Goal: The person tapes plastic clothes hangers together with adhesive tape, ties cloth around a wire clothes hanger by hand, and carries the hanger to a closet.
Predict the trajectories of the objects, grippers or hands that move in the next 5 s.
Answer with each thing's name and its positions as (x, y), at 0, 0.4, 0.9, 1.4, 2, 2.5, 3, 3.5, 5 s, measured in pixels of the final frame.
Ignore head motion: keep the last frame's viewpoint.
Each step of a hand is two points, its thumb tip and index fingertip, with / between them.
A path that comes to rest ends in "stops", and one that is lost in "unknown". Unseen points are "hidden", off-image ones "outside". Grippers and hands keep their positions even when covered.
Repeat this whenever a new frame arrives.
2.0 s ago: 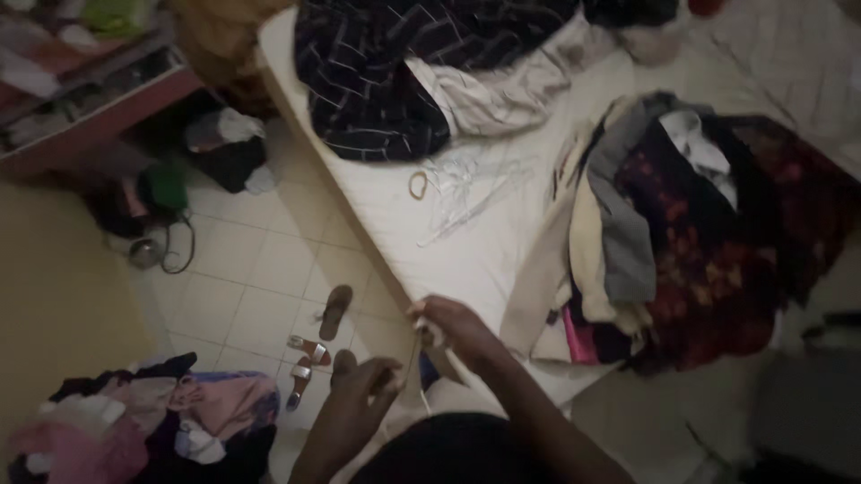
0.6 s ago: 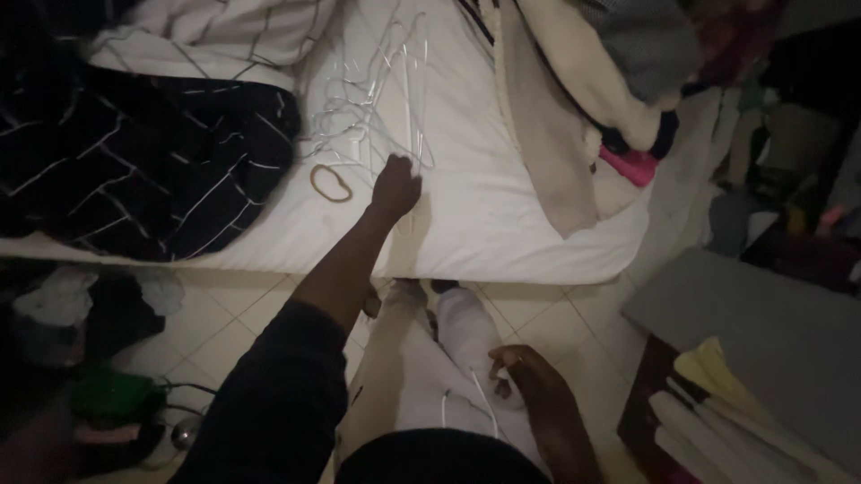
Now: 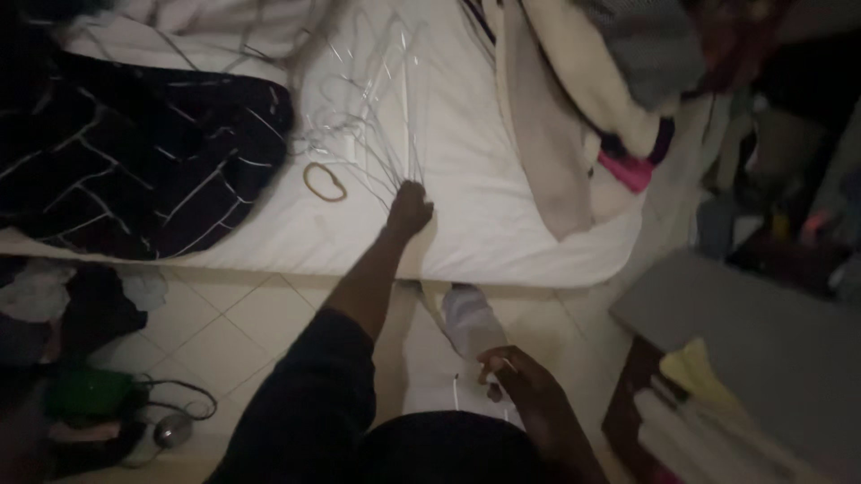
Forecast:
wire clothes hanger: (408, 110) (415, 116) (416, 153) (570, 440) (556, 445) outside outside outside outside
small white cloth: (495, 380) (512, 383) (541, 407) outside (731, 475) outside outside outside outside
left hand: (436, 200)/(427, 188) (412, 217)/(391, 220) (437, 272)/(435, 243) (428, 429)/(455, 399) (419, 462)/(436, 418) outside outside outside outside
right hand: (496, 356)/(479, 363) (510, 362)/(492, 365) (541, 393)/(526, 354) outside/(780, 440) (742, 476)/(714, 445) outside outside outside outside

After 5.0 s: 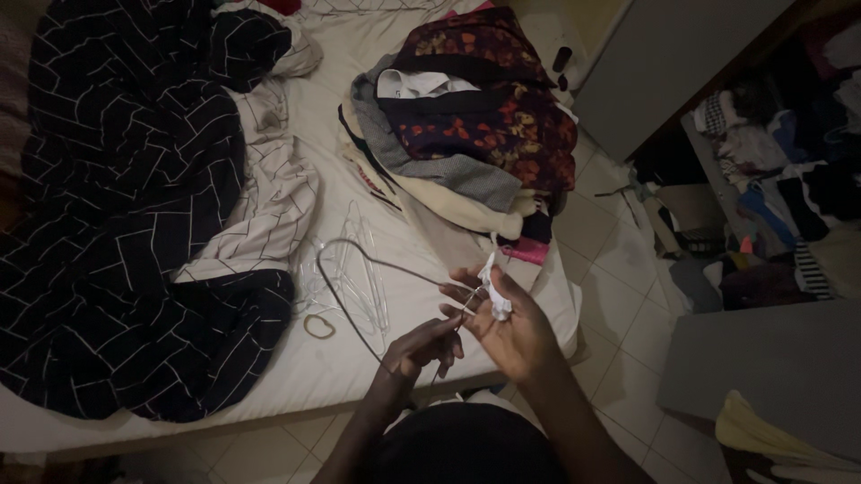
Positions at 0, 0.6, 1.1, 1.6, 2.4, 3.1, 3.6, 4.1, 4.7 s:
wire clothes hanger: (401, 320) (412, 318) (400, 328) (370, 311) (389, 306) (428, 296) (429, 296) (421, 307) (421, 326)
small white cloth: (495, 290) (489, 278) (467, 328) (505, 291) (472, 284) (483, 254) (441, 272) (477, 263) (452, 294)
left hand: (402, 362)/(460, 316) (384, 359)/(450, 337) (372, 359)/(413, 364) (324, 343)/(414, 336) (297, 323)/(271, 294) (424, 299)/(439, 276) (436, 288)/(449, 275) (424, 284)/(434, 280) (423, 295)/(434, 289)
right hand: (504, 269)/(481, 271) (504, 284)/(498, 268) (482, 322)/(473, 305) (510, 279)/(482, 274) (474, 263)/(449, 264) (491, 263)/(493, 233) (453, 295)/(439, 264) (488, 278)/(481, 257) (457, 301)/(439, 274)

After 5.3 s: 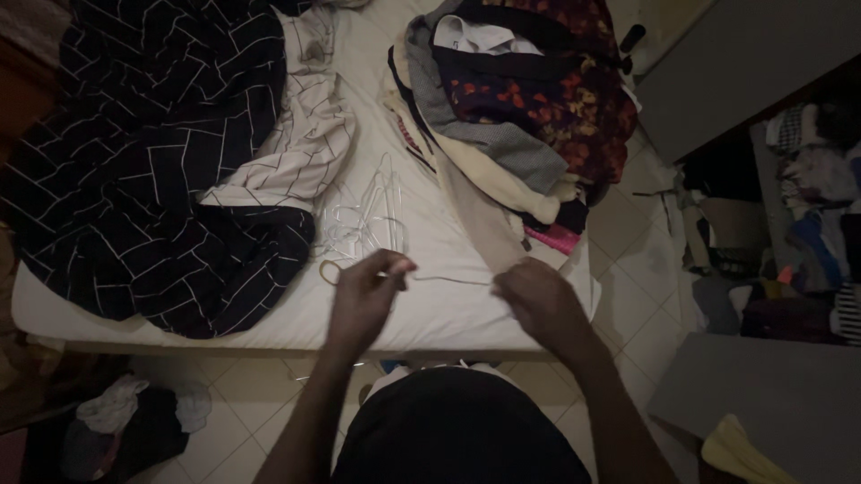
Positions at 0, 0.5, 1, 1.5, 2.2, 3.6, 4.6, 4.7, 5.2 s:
wire clothes hanger: (406, 307) (408, 298) (413, 310) (442, 327) (448, 312) (437, 243) (415, 235) (419, 248) (452, 286)
small white cloth: (496, 286) (532, 285) (506, 287) (531, 285) (519, 252) (471, 230) (564, 220) (561, 225) (518, 252)
left hand: (407, 265)/(413, 269) (380, 259)/(387, 260) (458, 288)/(449, 271) (482, 292)/(487, 293) (485, 281)/(487, 276) (432, 226)/(453, 208) (212, 213)/(249, 209) (223, 208)/(235, 204) (476, 257)/(489, 243)
right hand: (494, 296)/(497, 288) (533, 271)/(526, 282) (503, 282)/(498, 281) (546, 274)/(515, 269) (528, 251)/(521, 235) (479, 232)/(475, 215) (566, 217)/(562, 211) (567, 215)/(557, 211) (529, 244)/(512, 253)

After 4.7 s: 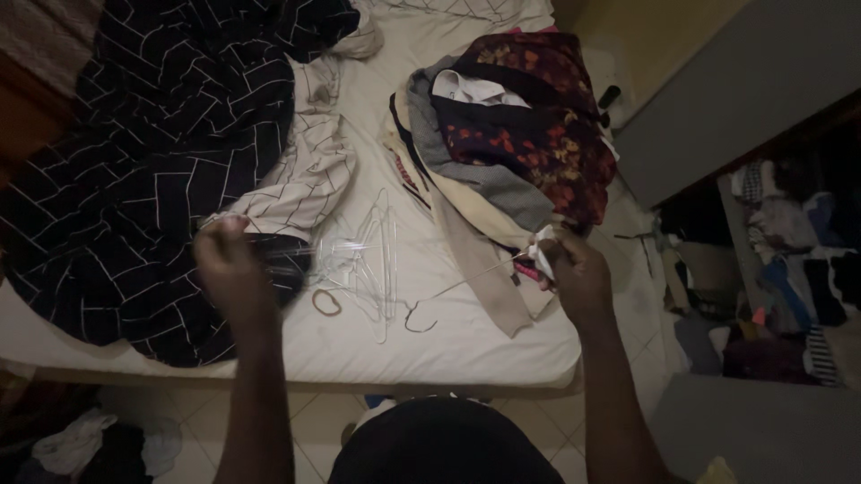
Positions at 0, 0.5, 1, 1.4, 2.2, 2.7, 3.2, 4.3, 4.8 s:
wire clothes hanger: (410, 266) (441, 302) (437, 318) (474, 310) (439, 320) (401, 330) (408, 323) (392, 300) (390, 290)
small white cloth: (542, 250) (503, 270) (487, 289) (517, 272) (490, 260) (474, 270) (488, 261) (435, 315) (439, 302)
left hand: (226, 220)/(236, 218) (464, 275)/(476, 262) (456, 272)/(476, 254) (462, 273)/(479, 257) (457, 293)/(478, 268) (447, 299)/(473, 284) (454, 300)/(476, 280) (387, 242)/(367, 216) (429, 299)/(434, 293)
right hand: (548, 240)/(538, 237) (513, 262)/(498, 271) (482, 288)/(468, 291) (522, 261)/(505, 254) (493, 283)/(494, 263) (492, 288)/(491, 268) (493, 271)/(481, 261) (440, 325)/(438, 316) (438, 327)/(437, 309)

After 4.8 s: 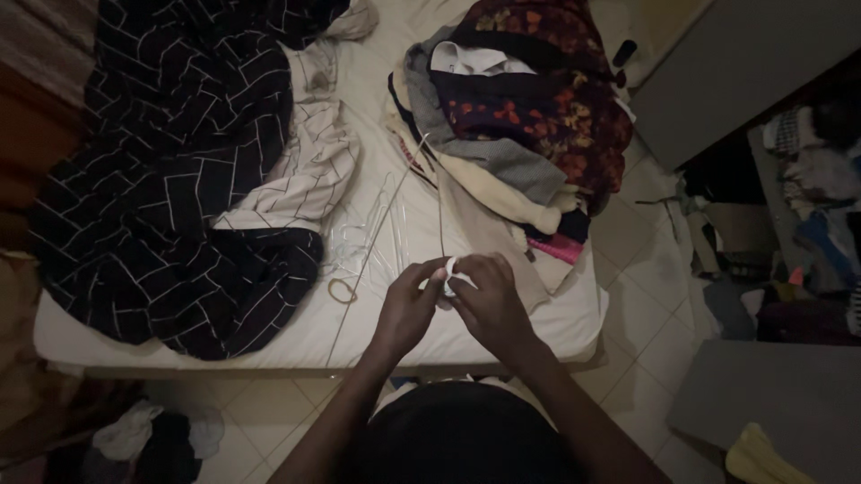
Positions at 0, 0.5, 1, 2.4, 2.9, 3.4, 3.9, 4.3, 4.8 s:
wire clothes hanger: (404, 262) (405, 268) (406, 275) (413, 268) (435, 256) (448, 282) (447, 295) (438, 300) (440, 299)
small white cloth: (453, 276) (479, 259) (459, 279) (528, 268) (466, 276) (456, 280) (467, 268) (494, 265) (525, 256)
left hand: (443, 272)/(450, 266) (444, 280)/(449, 279) (435, 271)/(442, 271) (446, 281)/(442, 278) (451, 273)/(458, 265) (457, 291)/(461, 288) (449, 288)/(455, 260) (447, 290)/(449, 285) (429, 279)/(434, 278)
right hand: (452, 301)/(451, 283) (486, 273)/(485, 256) (466, 294)/(456, 280) (537, 274)/(529, 270) (473, 291)/(480, 269) (473, 301)/(461, 277) (483, 293)/(476, 261) (503, 277)/(502, 260) (527, 270)/(530, 256)

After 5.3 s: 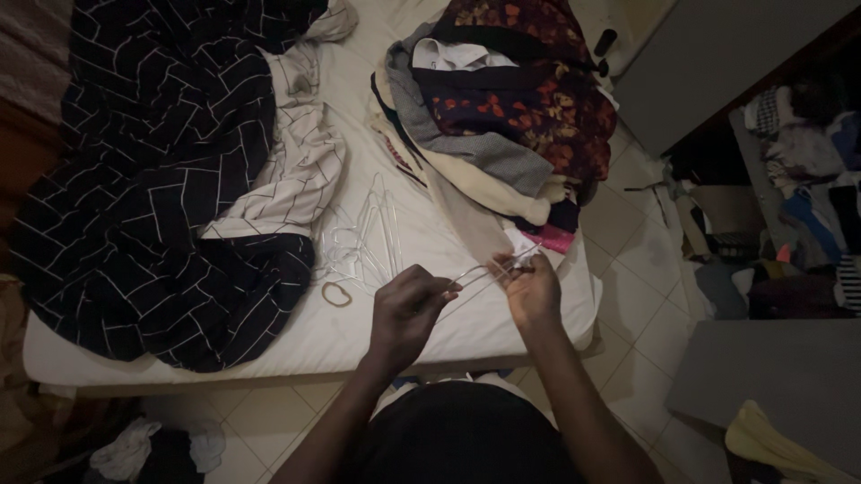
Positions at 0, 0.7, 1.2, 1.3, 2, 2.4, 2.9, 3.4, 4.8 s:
wire clothes hanger: (447, 298) (413, 218) (412, 249) (418, 250) (363, 269) (404, 302) (435, 292) (435, 273) (560, 337)
small white cloth: (522, 255) (409, 292) (456, 270) (452, 275) (471, 275) (495, 255) (461, 286) (523, 311) (595, 455)
left hand: (452, 294)/(454, 287) (381, 226)/(381, 226) (397, 245)/(401, 238) (404, 242)/(404, 232) (412, 271)/(409, 272) (453, 281)/(449, 271) (449, 273)/(455, 273) (441, 271)/(449, 269) (542, 356)/(557, 286)
right hand: (535, 253)/(519, 250) (421, 292)/(411, 290) (466, 278)/(462, 261) (461, 284)/(459, 267) (486, 285)/(476, 263) (506, 259)/(494, 244) (469, 295)/(469, 280) (536, 304)/(533, 297) (605, 418)/(595, 414)

